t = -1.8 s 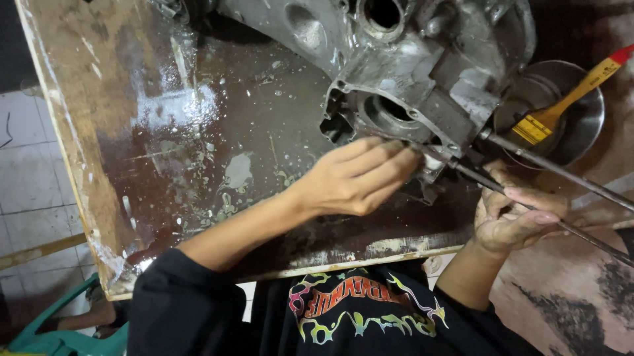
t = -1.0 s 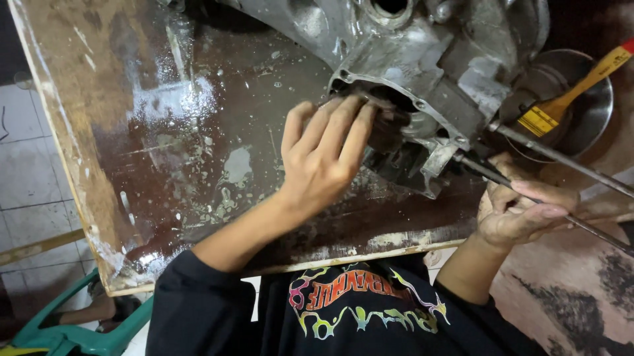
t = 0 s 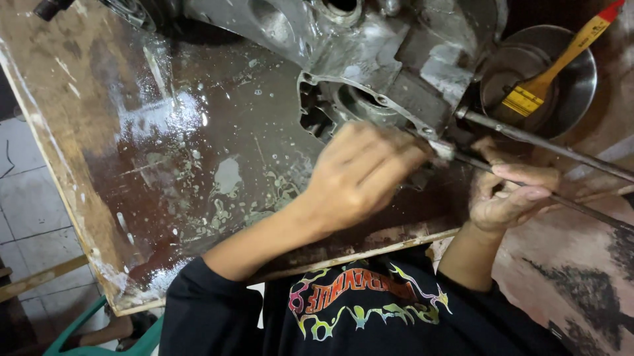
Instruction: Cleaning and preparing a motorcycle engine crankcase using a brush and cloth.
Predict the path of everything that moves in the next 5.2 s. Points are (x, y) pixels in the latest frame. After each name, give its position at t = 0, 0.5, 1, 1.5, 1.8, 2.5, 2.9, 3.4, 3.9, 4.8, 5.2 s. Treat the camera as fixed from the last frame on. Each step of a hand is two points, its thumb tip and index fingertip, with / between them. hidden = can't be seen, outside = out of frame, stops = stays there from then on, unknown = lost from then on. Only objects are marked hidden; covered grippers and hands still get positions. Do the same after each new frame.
small folded brownish abrasive cloth: (440, 150) (429, 164) (431, 156) (391, 144) (369, 137) (393, 154) (383, 155) (389, 150) (324, 140) (343, 123) (382, 159)
left hand: (403, 168)/(417, 151) (400, 191)/(416, 160) (415, 199)/(430, 155) (351, 158)/(355, 145) (352, 149)/(362, 127) (377, 185)/(393, 158) (369, 191)/(378, 159) (380, 184)/(388, 147) (325, 171)/(321, 146) (339, 151)/(352, 129) (354, 167)/(364, 153)
right hand: (503, 155)/(541, 191) (499, 164)/(537, 193) (500, 152)/(544, 192) (497, 155)/(536, 191) (513, 183)/(539, 184) (545, 194)/(532, 167) (527, 198)/(506, 168) (516, 181)/(523, 181) (514, 196)/(523, 170) (541, 198)/(510, 170) (536, 200)/(514, 172)

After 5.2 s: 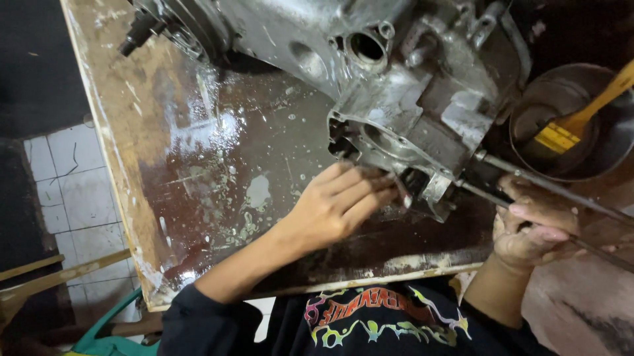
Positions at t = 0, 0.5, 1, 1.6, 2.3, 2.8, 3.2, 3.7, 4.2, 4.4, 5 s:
small folded brownish abrasive cloth: (400, 191) (384, 171) (282, 161) (334, 197) (340, 216) (342, 200) (375, 139) (346, 128) (348, 137) (379, 137) (346, 133)
left hand: (373, 197)/(383, 185) (364, 181)/(378, 172) (278, 170)/(279, 160) (331, 207)/(329, 197) (348, 216)/(316, 202) (335, 192)/(314, 177) (333, 126)/(345, 97) (311, 138)/(345, 99) (311, 139)/(353, 95) (313, 135)/(351, 93) (305, 142)/(342, 101)
right hand: (564, 243)/(541, 211) (562, 245)/(533, 214) (516, 266)/(520, 269) (350, 243)/(357, 214) (349, 222)/(351, 221) (346, 219)/(348, 219) (361, 173)/(355, 149) (342, 160)/(354, 117) (349, 170)/(358, 128) (356, 157)/(368, 121) (340, 172)/(351, 122)

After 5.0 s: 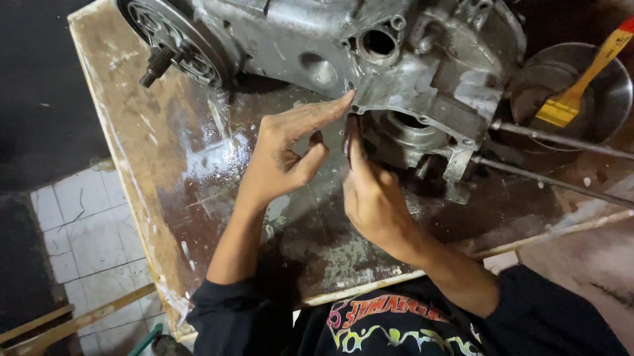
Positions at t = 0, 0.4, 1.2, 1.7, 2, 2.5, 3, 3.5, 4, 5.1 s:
small folded brownish abrasive cloth: (351, 136) (353, 134) (356, 130) (370, 134) (358, 213) (369, 152) (356, 158) (358, 164) (343, 171) hidden
left hand: (315, 146)/(347, 104) (314, 149)/(347, 119) (322, 145)/(346, 96) (326, 156)/(355, 110) (349, 160)/(358, 127) (339, 158)/(358, 139) (324, 152)/(358, 135) (327, 150)/(359, 138) (344, 190)/(345, 177) (319, 157)/(320, 153)
right hand: (348, 174)/(354, 125) (296, 164)/(293, 144) (365, 154)/(363, 123) (369, 161)/(365, 133) (370, 243)/(358, 212) (364, 181)/(370, 155) (354, 183)/(360, 154) (346, 170)/(371, 142) (322, 221)/(342, 170) (560, 147)/(569, 137)

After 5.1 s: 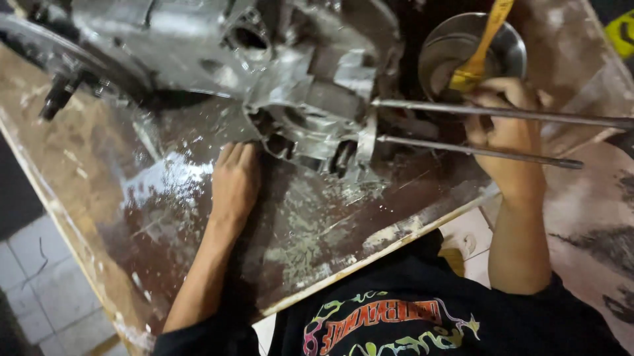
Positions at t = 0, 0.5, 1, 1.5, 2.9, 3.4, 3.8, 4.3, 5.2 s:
small folded brownish abrasive cloth: hidden (257, 161) (274, 159) (288, 153) (287, 171) (293, 172) hidden hidden hidden
left hand: (254, 159)/(254, 154) (253, 165)/(247, 169) (278, 175)/(275, 160) (289, 180)/(284, 153) (277, 189)/(284, 182) (303, 198)/(316, 176) (299, 197)/(311, 169) (320, 217)/(312, 166) (299, 205)/(312, 175)
right hand: (469, 107)/(475, 96) (502, 118)/(501, 119) (484, 167)/(496, 165) (465, 165)/(475, 170) (487, 150)/(496, 154) (468, 156)/(484, 152) (367, 207)/(400, 146) (369, 195)/(408, 140) (376, 195)/(415, 136)

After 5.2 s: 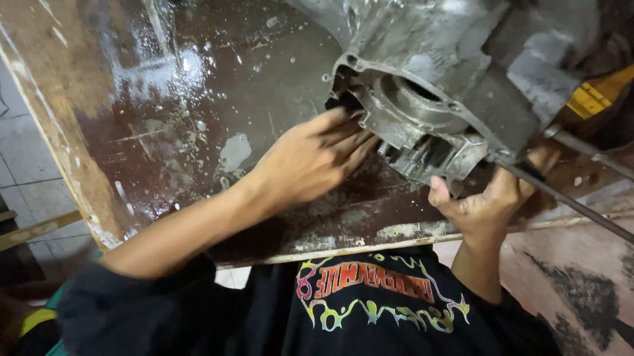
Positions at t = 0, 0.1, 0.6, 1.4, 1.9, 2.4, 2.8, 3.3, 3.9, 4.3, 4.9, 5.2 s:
small folded brownish abrasive cloth: hidden (353, 118) (351, 110) hidden hidden hidden hidden hidden (385, 166) (393, 162) hidden hidden
left hand: (345, 162)/(373, 132) (337, 166)/(367, 133) (332, 150)/(357, 119) (378, 178)/(385, 151) (374, 179)/(386, 155) (378, 187)/(393, 152) (361, 201)/(384, 164) (383, 190)/(393, 156) (378, 187)/(389, 158) (384, 181)/(395, 153) (393, 191)/(406, 162) (392, 196)/(405, 167)
right hand: (436, 179)/(513, 128) (434, 179)/(504, 130) (436, 178)/(505, 129) (431, 179)/(500, 135) (434, 184)/(498, 138) (436, 181)/(507, 134) (434, 178)/(501, 133) (427, 184)/(487, 138) (429, 183)/(490, 138) (428, 180)/(493, 137) (443, 186)/(502, 139) (445, 185)/(506, 140)

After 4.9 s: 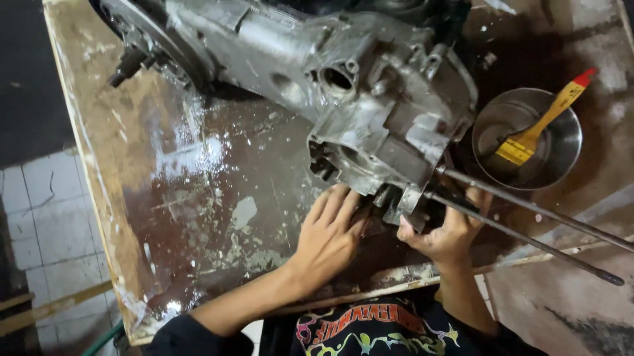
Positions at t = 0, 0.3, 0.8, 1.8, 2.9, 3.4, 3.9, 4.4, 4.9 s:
left hand: (363, 225)/(369, 201) (363, 230)/(370, 205) (365, 228)/(373, 203) (359, 225)/(366, 204) (358, 240)/(366, 213) (365, 236)/(370, 215) (376, 233)/(362, 197) (379, 234)/(383, 202) (370, 238)/(372, 202)
right hand: (402, 218)/(441, 178) (402, 217)/(443, 178) (405, 220)/(446, 174) (402, 219)/(441, 173) (395, 221)/(439, 181) (394, 225)/(438, 183) stops

